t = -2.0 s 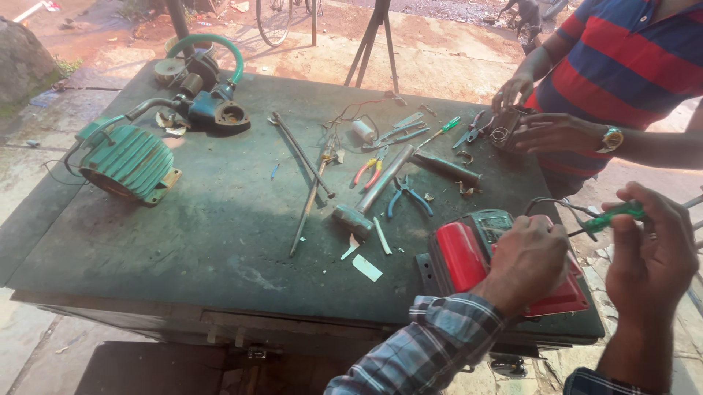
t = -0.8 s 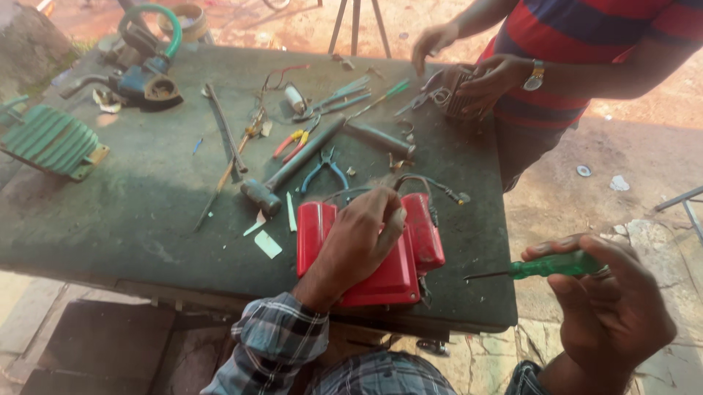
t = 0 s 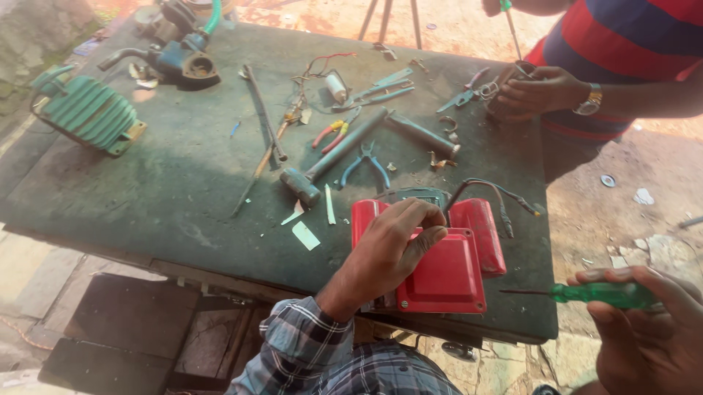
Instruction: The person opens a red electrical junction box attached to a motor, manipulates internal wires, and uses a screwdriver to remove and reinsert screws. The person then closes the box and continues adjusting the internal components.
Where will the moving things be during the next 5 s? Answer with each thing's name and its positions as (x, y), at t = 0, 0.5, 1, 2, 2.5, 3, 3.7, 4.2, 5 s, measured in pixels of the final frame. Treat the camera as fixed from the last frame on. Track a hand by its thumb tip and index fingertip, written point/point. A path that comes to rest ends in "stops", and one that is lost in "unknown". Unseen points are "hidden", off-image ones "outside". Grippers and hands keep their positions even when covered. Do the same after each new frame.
green-handled screwdriver: (577, 293) (592, 292) (563, 300) (455, 293) hidden hidden hidden (435, 286) (439, 282)
square red junction box cover: (442, 271) (432, 255) stops
left hand: (443, 233)/(437, 223) (367, 217)/(376, 229) (390, 280)/(386, 269) (410, 321)/(414, 298) (414, 334)/(413, 314) (393, 321)/(394, 312) (427, 330)/(438, 316) (406, 320)/(408, 301) (413, 318)/(409, 300)
right hand: (599, 300)/(632, 283) (612, 308)/(638, 295) (610, 328)/(609, 316) (464, 305)/(499, 265) (469, 304)/(459, 336) (448, 319)/(435, 339) (450, 311)/(448, 336) (424, 302)/(419, 258) (451, 294)/(445, 260)

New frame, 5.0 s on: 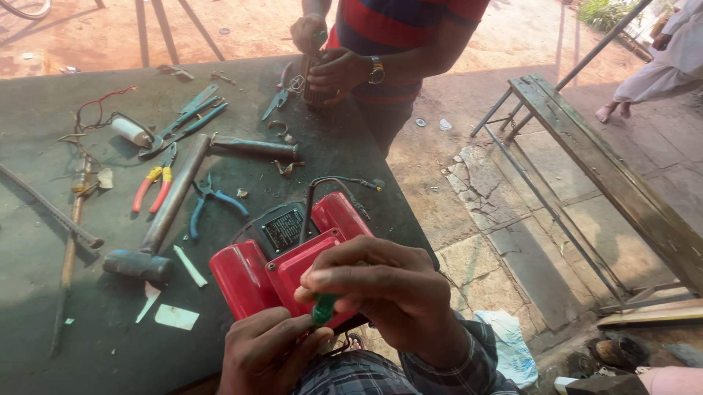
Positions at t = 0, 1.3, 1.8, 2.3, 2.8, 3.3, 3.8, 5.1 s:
green-handled screwdriver: (323, 309) (331, 319) (333, 332) (336, 328) (339, 325) (338, 329) (338, 333) (369, 303)
left hand: (326, 336)/(314, 321) (322, 349)/(317, 328) (302, 349)/(311, 329) (300, 351)/(313, 327) (304, 351)/(313, 328) (299, 351)/(311, 328) (303, 350)/(310, 330) (313, 345)/(304, 340)
right hand: (339, 314)/(319, 283) (358, 325)/(328, 297) (357, 364)/(324, 307) (348, 343)/(322, 308) (365, 337)/(332, 297) (365, 360)/(337, 322) (348, 351)/(329, 321) (376, 318)/(398, 274)

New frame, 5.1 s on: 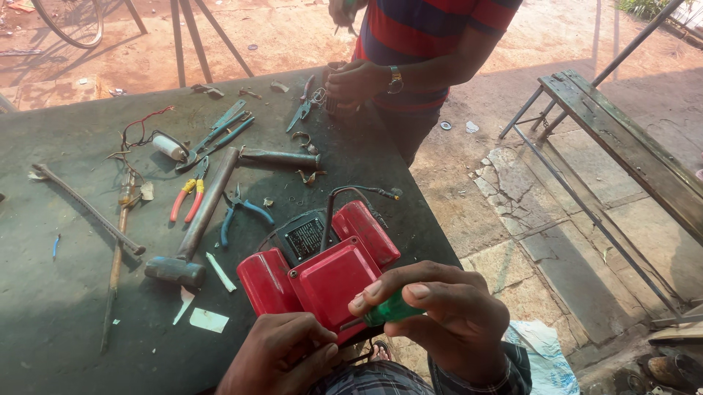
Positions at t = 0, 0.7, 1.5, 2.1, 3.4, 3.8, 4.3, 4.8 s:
green-handled screwdriver: (384, 313) (378, 281) (319, 237) (279, 249) (267, 239) stops
left hand: (335, 352)/(326, 347) (348, 350)/(332, 339) (344, 345)/(333, 337) (352, 345)/(332, 336) (348, 346)/(328, 336) (347, 349)/(344, 327) (337, 350)/(338, 337) (345, 345)/(334, 331)
right hand: (393, 327)/(411, 284) (387, 299)/(407, 252) (326, 249)/(338, 200) (282, 240)/(281, 223) (275, 229)/(255, 193) (285, 220)/(270, 190) (293, 229)/(271, 193) (290, 235)/(270, 195)

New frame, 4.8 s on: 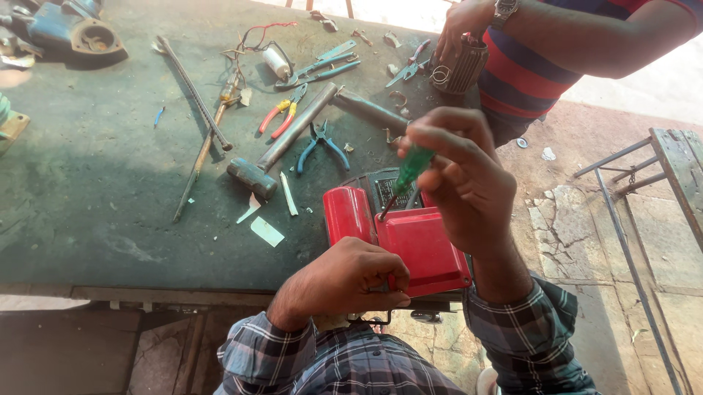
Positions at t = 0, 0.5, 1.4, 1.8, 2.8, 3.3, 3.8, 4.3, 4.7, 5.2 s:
green-handled screwdriver: (406, 176) (406, 174) (411, 179) (416, 176) (424, 189) (421, 191) (425, 186) (505, 200) (480, 279) (445, 250)
left hand: (407, 304)/(398, 287) (416, 304)/(403, 287) (388, 220)/(377, 206) (383, 222)/(382, 209) (382, 224)/(380, 207) (382, 223)/(381, 208) (385, 222)/(385, 209) (385, 216)/(381, 209) (379, 210)/(373, 210) (376, 215)/(371, 214)
right hand: (430, 179)/(420, 135) (432, 170)/(417, 132) (431, 177)/(421, 137) (423, 185)/(410, 141) (435, 193)/(423, 163) (426, 207)/(428, 154) (449, 190)/(442, 152) (511, 210)/(547, 169) (434, 311)/(441, 225) (433, 307)/(400, 208)

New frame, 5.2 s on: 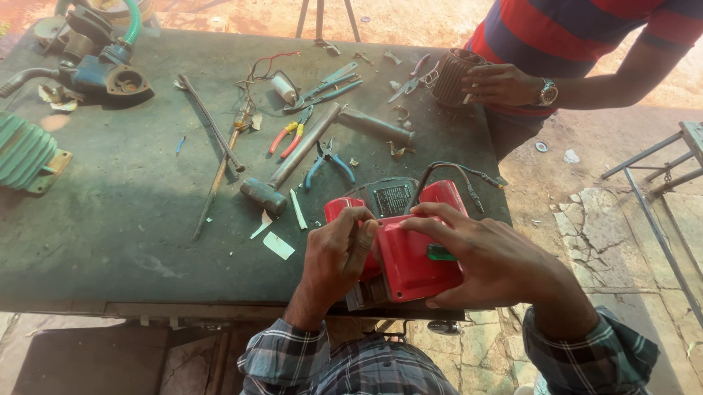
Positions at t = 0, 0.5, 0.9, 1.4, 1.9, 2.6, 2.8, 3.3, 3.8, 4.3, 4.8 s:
green-handled screwdriver: (442, 252) (576, 316) (522, 356) (537, 297) (572, 299) (574, 293) (573, 293) (568, 291) (567, 290) (526, 289) (518, 266)
square red junction box cover: (418, 258) (636, 255) (496, 281) (480, 270) stops
left hand: (372, 222)/(369, 221) (364, 223)/(363, 224) (395, 340)/(395, 338) (489, 318)/(496, 336) (466, 257)/(480, 255) (483, 255)/(491, 244) (485, 254)/(493, 240) (491, 263)/(501, 241) (499, 277)/(512, 259) (474, 325)/(481, 321) (454, 329)/(460, 318)
right hand: (433, 309)/(395, 214) (643, 303)/(605, 233) (525, 289)/(510, 281) (509, 282)/(524, 272) (544, 286)/(550, 277) (547, 280)/(550, 272) (547, 280)/(549, 272) (543, 281)/(544, 272) (549, 282)/(547, 268) (506, 291)/(503, 275) (511, 277)/(506, 251)

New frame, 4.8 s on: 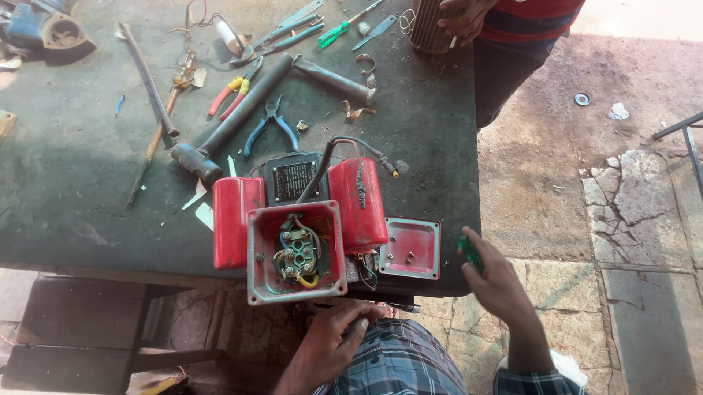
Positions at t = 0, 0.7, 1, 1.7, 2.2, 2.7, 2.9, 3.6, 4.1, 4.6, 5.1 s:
green-handled screwdriver: (470, 252) (401, 189) (411, 200) (403, 216) stops
left hand: (367, 322)/(378, 310) (344, 328)/(353, 315) (318, 339)/(327, 322) (297, 338)/(293, 303) (281, 337)/(277, 319) (277, 335)/(273, 321) (276, 334)/(274, 322) (275, 331)/(281, 314) (272, 331)/(280, 317) (276, 332)/(277, 321) (273, 332)/(281, 315)
right hand: (462, 263)/(463, 233) (418, 205)/(405, 190) (431, 219)/(426, 199) (421, 275)/(419, 256) (337, 333)/(342, 305) (326, 308)/(327, 300) (337, 303)/(336, 296) (333, 300)/(335, 292) (330, 299)/(332, 293) (347, 306)/(352, 302) (309, 301)/(332, 256)

